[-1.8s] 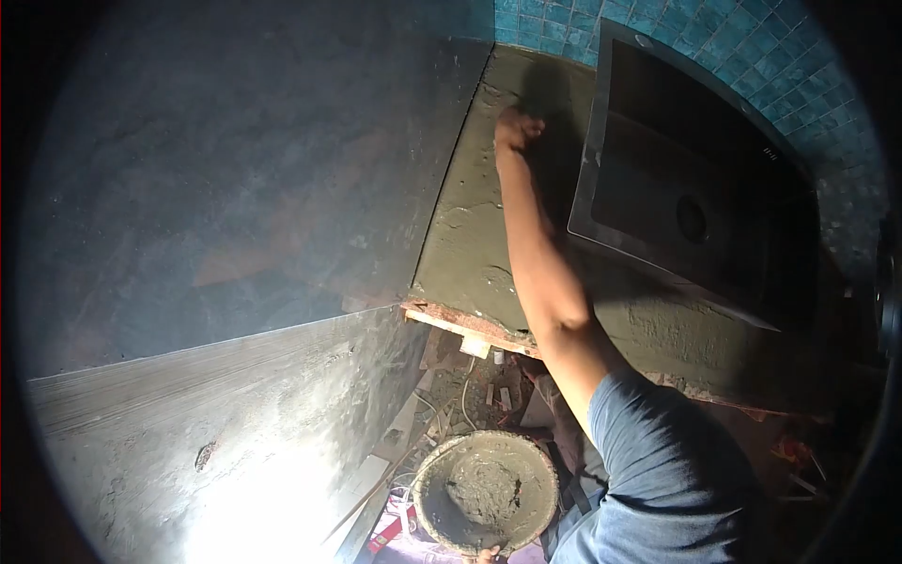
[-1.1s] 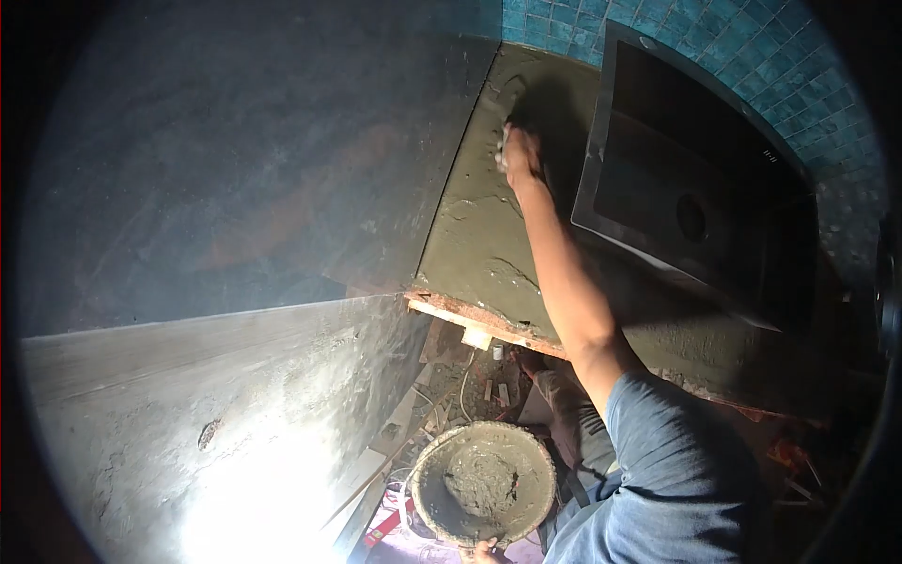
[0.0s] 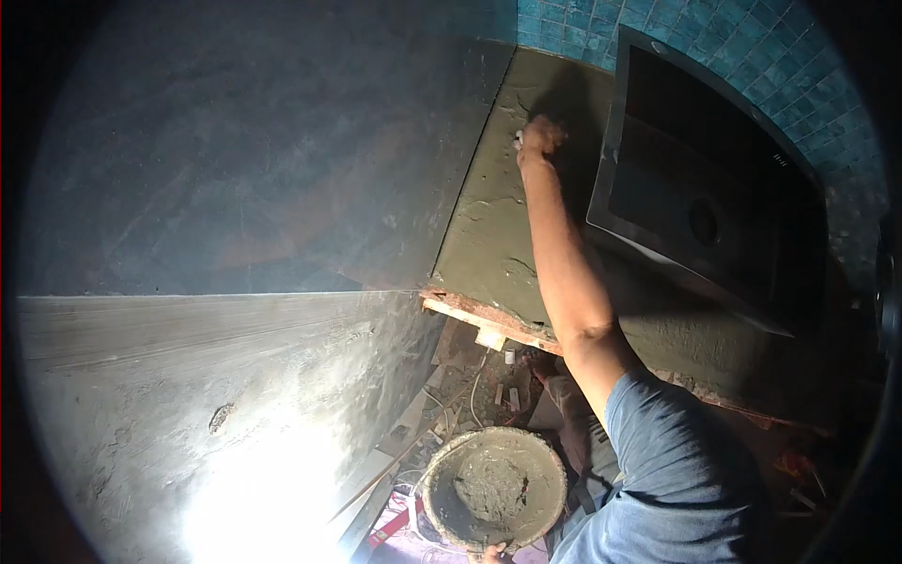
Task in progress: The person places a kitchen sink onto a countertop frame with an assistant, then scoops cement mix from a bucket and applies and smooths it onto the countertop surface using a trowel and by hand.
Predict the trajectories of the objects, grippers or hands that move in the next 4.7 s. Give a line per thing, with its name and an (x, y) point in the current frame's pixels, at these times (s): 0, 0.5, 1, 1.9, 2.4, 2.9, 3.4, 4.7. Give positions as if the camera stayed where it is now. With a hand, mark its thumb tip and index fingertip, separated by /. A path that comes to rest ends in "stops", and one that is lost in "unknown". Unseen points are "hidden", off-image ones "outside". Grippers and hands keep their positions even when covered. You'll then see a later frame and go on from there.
cement bucket with wire handle: (493, 489) (492, 492) (494, 494) (520, 539) outside outside outside (470, 519)
metal cement trowel: (530, 117) (542, 139) (511, 170) (518, 506) (540, 522) (559, 534) outside (535, 106)
left hand: (498, 545)/(480, 540) (496, 548)/(479, 541) (494, 549)/(483, 544) outside outside outside outside outside
right hand: (543, 113)/(534, 111) (539, 145)/(531, 151) (527, 185)/(520, 194) (543, 513)/(533, 506) (576, 515)/(571, 506) (570, 545)/(561, 526) outside (528, 131)/(527, 136)

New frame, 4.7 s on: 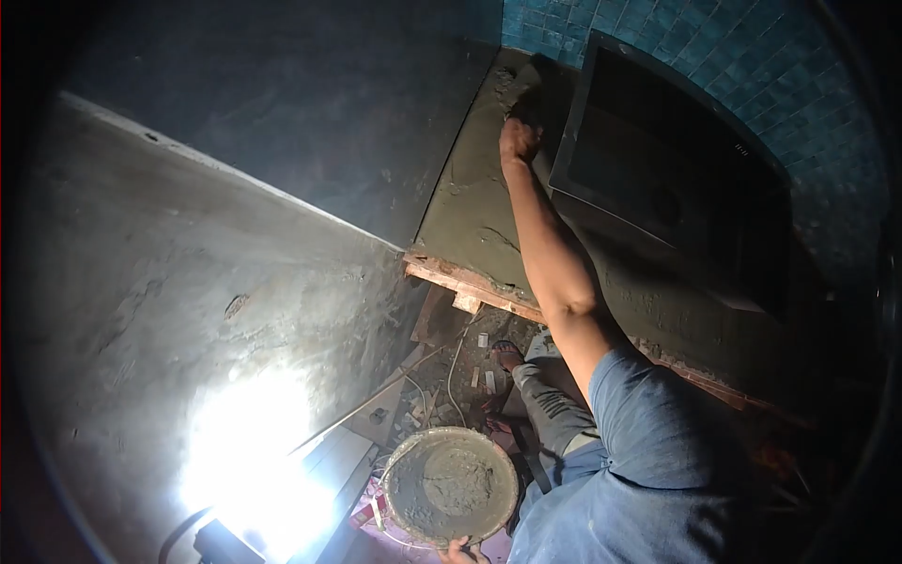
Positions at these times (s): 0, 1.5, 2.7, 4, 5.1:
metal cement trowel: (513, 99) (498, 104) (495, 180) (503, 75) hidden
right hand: (506, 120)/(505, 124) (501, 108)/(496, 113) (497, 183)/(493, 194) (499, 79)/(498, 83) (521, 97)/(525, 100)

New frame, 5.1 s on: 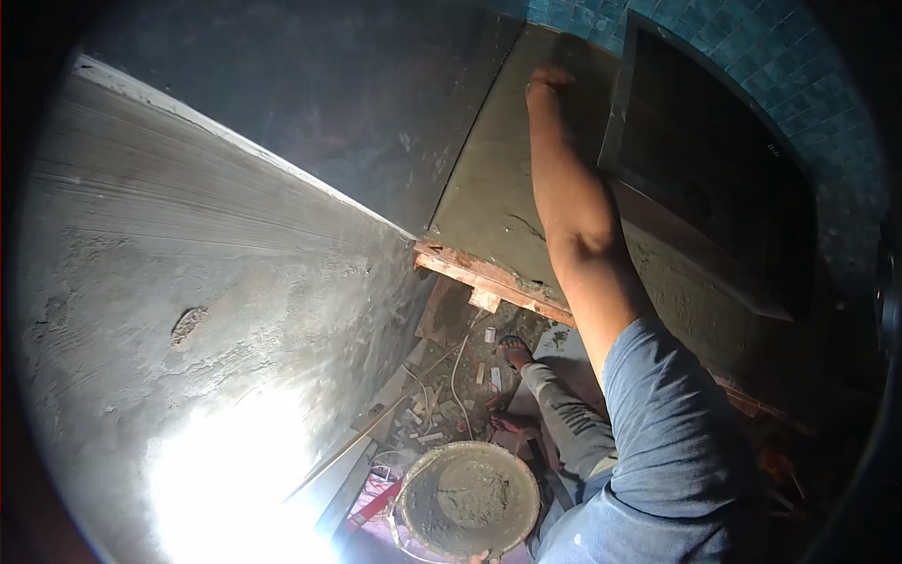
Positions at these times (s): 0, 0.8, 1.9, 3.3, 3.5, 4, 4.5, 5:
cement bucket with wire handle: (468, 501) (471, 513) (524, 532) (776, 470) (800, 454) (810, 434) stops
metal cement trowel: hidden (535, 225) (729, 339) (820, 409) (815, 416) (799, 399) (813, 400) (828, 400)
left hand: (489, 550)/(480, 546) outside/(462, 555) outside (758, 510)/(756, 509) (787, 490)/(787, 488) (800, 466)/(799, 468) stops
right hand: (545, 74)/(549, 78) (519, 226)/(515, 222) (724, 365)/(721, 360) (814, 435)/(810, 429) (815, 443)/(810, 427) (796, 411)/(797, 405) (791, 441)/(787, 440) (836, 406)/(828, 401)

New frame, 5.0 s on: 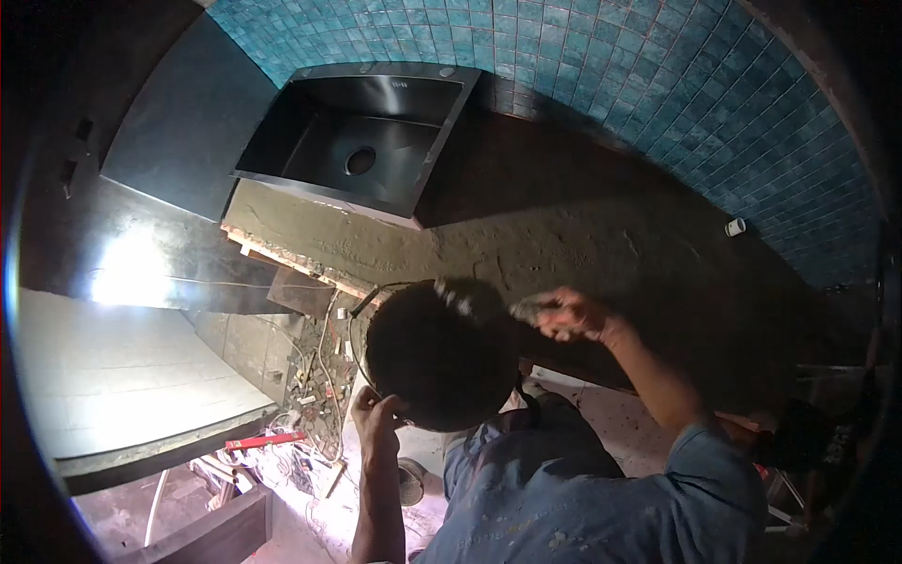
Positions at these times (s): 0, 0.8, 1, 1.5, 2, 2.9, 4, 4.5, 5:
metal cement trowel: (486, 303) (497, 144) (504, 138) (497, 140) (518, 148) (542, 168) (589, 212) (616, 220) (667, 223)
left hand: (398, 398)/(392, 395) (394, 387)/(384, 375) (398, 385)/(386, 370) (397, 387)/(384, 373) (396, 390)/(384, 376) (399, 394)/(391, 380) (407, 403)/(394, 387) (407, 406)/(397, 391) (420, 426)/(415, 412)
right hand: (540, 321)/(526, 316) (512, 156)/(513, 161) (511, 143)/(515, 149) (501, 145)/(505, 148) (527, 148)/(532, 153) (548, 166)/(554, 175) (592, 228)/(600, 232) (619, 236)/(622, 240) (658, 245)/(660, 252)

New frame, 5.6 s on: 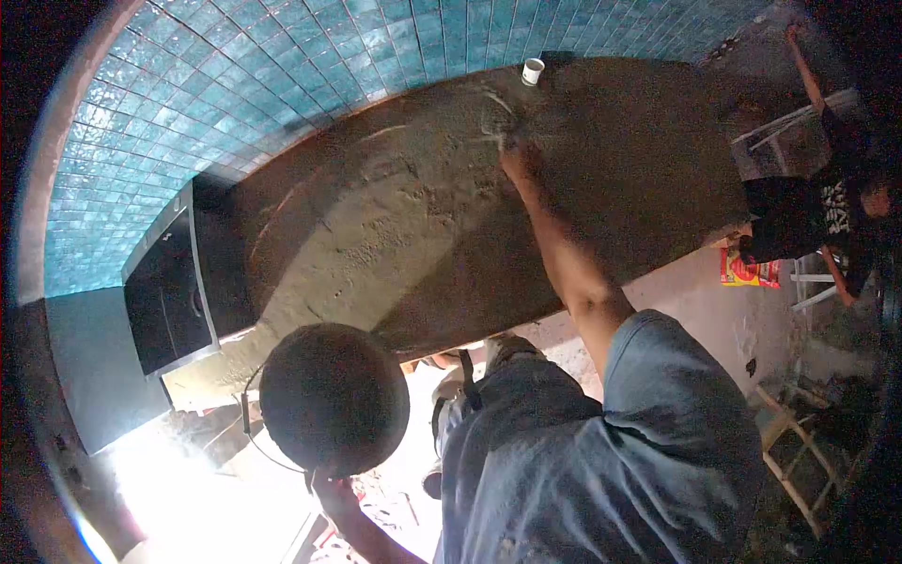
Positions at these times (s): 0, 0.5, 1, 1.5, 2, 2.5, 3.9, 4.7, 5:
cement bucket with wire handle: (334, 399) (345, 393) (333, 424) (336, 448) (332, 441) (338, 423) (285, 512) stops
metal cement trowel: (499, 130) (546, 151) (401, 359) (390, 378) (379, 396) (369, 412) (324, 358) (303, 377) (315, 360)
left hand: (346, 472)/(333, 467) (331, 462)/(325, 454) (338, 460)/(335, 458) (341, 457)/(328, 449) (341, 447)/(325, 432) (332, 459)/(312, 443) (292, 544)/(287, 543) stops
right hand: (495, 149)/(506, 144) (551, 177)/(559, 177) (413, 357)/(395, 330) (396, 373)/(358, 368) (417, 399)/(398, 379) (412, 414)/(409, 402) (332, 378)/(344, 369) (319, 392)/(322, 376) (331, 378)/(342, 357)

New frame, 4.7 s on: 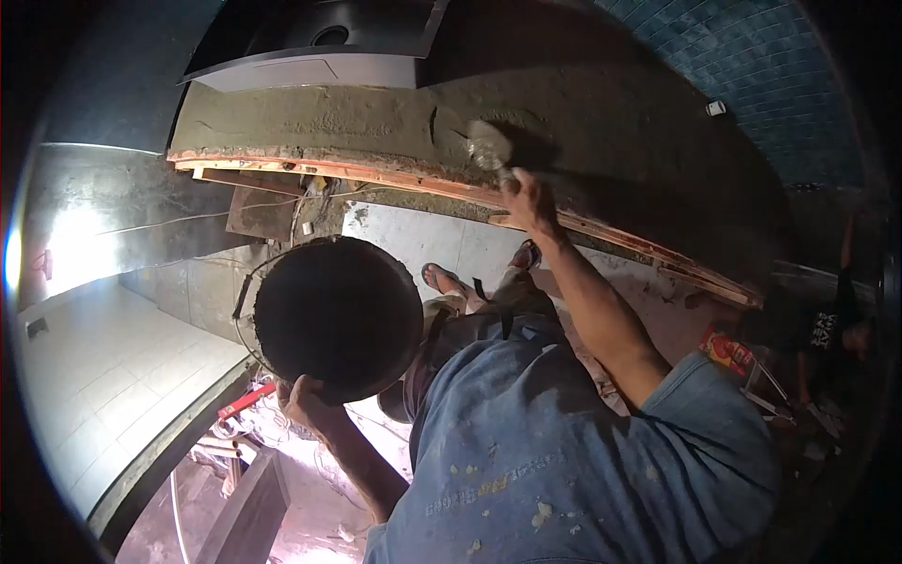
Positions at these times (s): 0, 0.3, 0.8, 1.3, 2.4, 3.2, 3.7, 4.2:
cement bucket with wire handle: (338, 319) (341, 319) (344, 313) (347, 315) (493, 289) (538, 272) (582, 276) (624, 257)
metal cement trowel: (492, 152) (504, 149) (468, 151) (467, 140) (605, 140) (603, 127) (673, 160) (695, 135)
left hand: (312, 381)/(302, 378) (314, 380)/(303, 373) (313, 379)/(301, 367) (316, 376)/(303, 365) (473, 368)/(463, 359) (518, 339)/(509, 332) (578, 340)/(570, 340) (624, 309)/(614, 309)
right hand: (503, 177)/(517, 165) (522, 173)/(529, 167) (471, 181)/(478, 183) (467, 156)/(474, 158) (608, 169)/(609, 168) (610, 149)/(613, 146) (686, 183)/(685, 173) (702, 153)/(700, 150)

